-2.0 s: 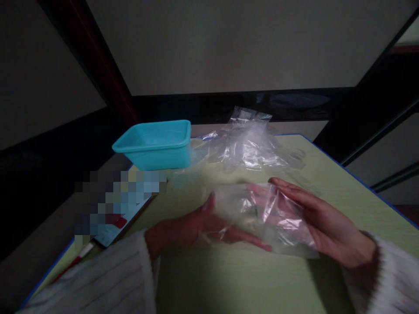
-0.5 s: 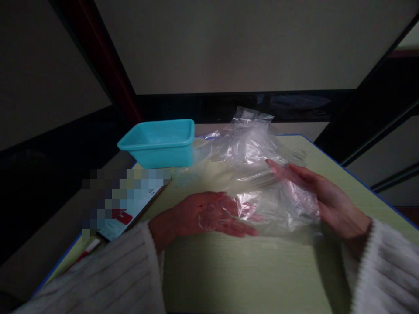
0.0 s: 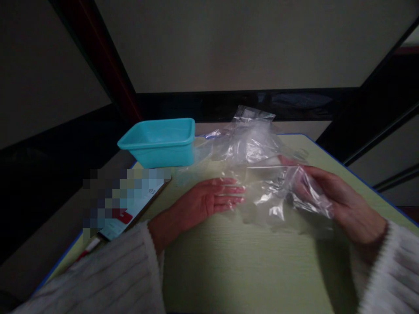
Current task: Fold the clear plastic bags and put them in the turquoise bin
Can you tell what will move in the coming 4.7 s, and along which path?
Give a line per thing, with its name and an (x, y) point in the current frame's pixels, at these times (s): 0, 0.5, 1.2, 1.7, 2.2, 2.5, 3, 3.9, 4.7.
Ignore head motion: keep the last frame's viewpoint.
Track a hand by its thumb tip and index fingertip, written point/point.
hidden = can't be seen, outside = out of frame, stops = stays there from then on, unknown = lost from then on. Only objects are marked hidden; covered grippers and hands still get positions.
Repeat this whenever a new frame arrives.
clear plastic glove: (292, 199) (328, 185) (254, 223) (253, 231) (254, 231) (256, 230) (254, 232) (256, 235) (257, 237)
left hand: (226, 187)/(237, 184) (218, 177)/(231, 174) (229, 204)/(220, 170) (221, 198)/(232, 180) (248, 245)/(249, 204) (247, 254)/(249, 205) (239, 217)/(238, 199) (226, 202)/(237, 178) (227, 209)/(256, 194)

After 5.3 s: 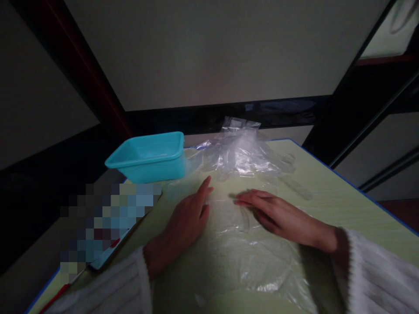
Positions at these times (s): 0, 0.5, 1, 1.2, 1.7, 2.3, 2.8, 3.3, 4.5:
clear plastic glove: (246, 246) (245, 245) (245, 244) (245, 242) (245, 238) (247, 233) (251, 230) (251, 227) (245, 223)
left hand: (206, 206)/(211, 177) (196, 199)/(200, 179) (203, 205)/(210, 186) (203, 204)/(207, 185) (209, 207)/(206, 183) (227, 232)/(234, 206) unknown
right hand: (257, 212)/(234, 205) (257, 211)/(234, 202) (258, 210)/(234, 207) (258, 209)/(234, 206) (259, 203)/(240, 194) (257, 230)/(256, 235) (306, 301)/(304, 309) (302, 277)/(300, 299) (254, 203)/(248, 201)

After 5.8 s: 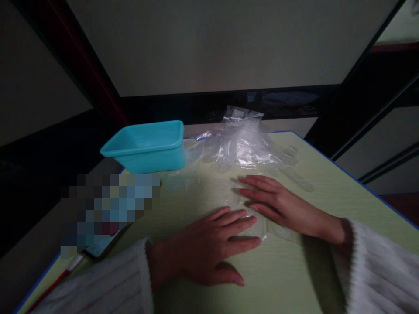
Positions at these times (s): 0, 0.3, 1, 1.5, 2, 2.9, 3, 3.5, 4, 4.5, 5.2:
clear plastic glove: (245, 211) (244, 211) (242, 216) (229, 224) (237, 231) (248, 234) (250, 239) stops
left hand: (249, 293)/(262, 243) (249, 284)/(261, 238) (232, 229)/(242, 223) (246, 276)/(264, 264) (269, 313)/(285, 283) (265, 301)/(276, 276) (245, 251)/(254, 228) (220, 206)/(224, 190) (235, 239)/(251, 228) (252, 295)/(279, 290) (241, 252)/(259, 242)
right hand: (250, 206)/(237, 194) (253, 202)/(237, 195) (258, 194)/(244, 191) (252, 209)/(235, 197) (250, 216)/(231, 197) (257, 196)/(242, 190) (261, 190)/(247, 188) (263, 189)/(248, 173) (270, 182)/(257, 176) (262, 189)/(247, 182) (254, 192)/(237, 177)

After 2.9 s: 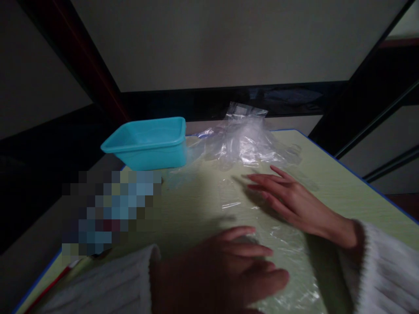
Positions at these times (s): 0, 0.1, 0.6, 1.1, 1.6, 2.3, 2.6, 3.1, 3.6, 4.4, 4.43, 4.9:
clear plastic glove: (252, 234) (254, 238) (252, 240) (252, 240) (250, 235) (252, 238) (248, 243) (247, 243) (244, 240) stops
left hand: (270, 302)/(281, 277) (249, 251)/(258, 228) (222, 205)/(227, 188) (239, 238)/(256, 227) (256, 295)/(283, 290) (245, 252)/(263, 242) (218, 201)/(225, 179) (213, 196)/(222, 180) (214, 199)/(223, 185) (213, 198)/(220, 186) (212, 198)/(220, 185) (214, 199)/(224, 185)
right hand: (260, 195)/(245, 188) (265, 189)/(250, 187) (267, 187)/(251, 171) (274, 180)/(260, 175) (265, 187)/(250, 180) (258, 191)/(240, 175) (251, 211)/(233, 204) (244, 223)/(226, 217) (253, 194)/(239, 184) (273, 186)/(253, 170) (273, 185)/(254, 170) (257, 189)/(249, 176)

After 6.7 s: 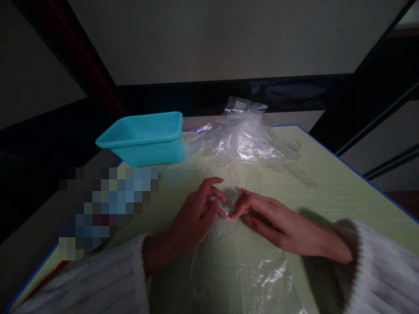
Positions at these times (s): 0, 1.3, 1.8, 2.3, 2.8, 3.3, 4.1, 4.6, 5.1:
clear plastic glove: (241, 237) (241, 238) (237, 231) (235, 231) (236, 220) (236, 198) (234, 184) (237, 189) (238, 190)
left hand: (220, 200)/(224, 185) (211, 191)/(214, 178) (210, 192)/(214, 178) (212, 195)/(217, 181) (213, 187)/(214, 178) (200, 165)/(216, 189) (216, 188)/(217, 193) (213, 187)/(216, 193) (212, 187)/(215, 194)
right hand: (250, 219)/(235, 222) (266, 206)/(264, 209) unknown

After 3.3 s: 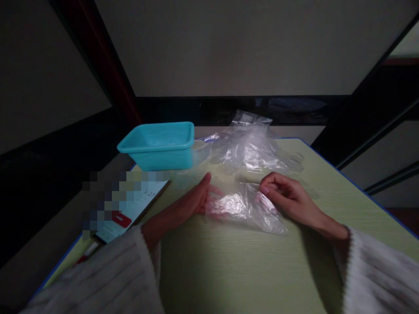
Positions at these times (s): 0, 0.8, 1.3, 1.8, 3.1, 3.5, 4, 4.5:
clear plastic glove: (244, 205) (241, 192) (244, 196) (244, 198) (243, 198) (241, 200) stops
left hand: (210, 172)/(224, 195) (224, 194)/(225, 200) (221, 193)/(224, 199) (220, 193)/(223, 200) (217, 198)/(214, 173) (239, 227)/(241, 193) (241, 245)/(239, 200) (237, 240)/(236, 194)
right hand: (261, 188)/(263, 193) (255, 173)/(258, 174) (266, 204)/(267, 185) (265, 199)/(265, 189) (268, 199)/(263, 190) (251, 248)/(239, 202) (253, 260)/(238, 206) (255, 255)/(236, 208)

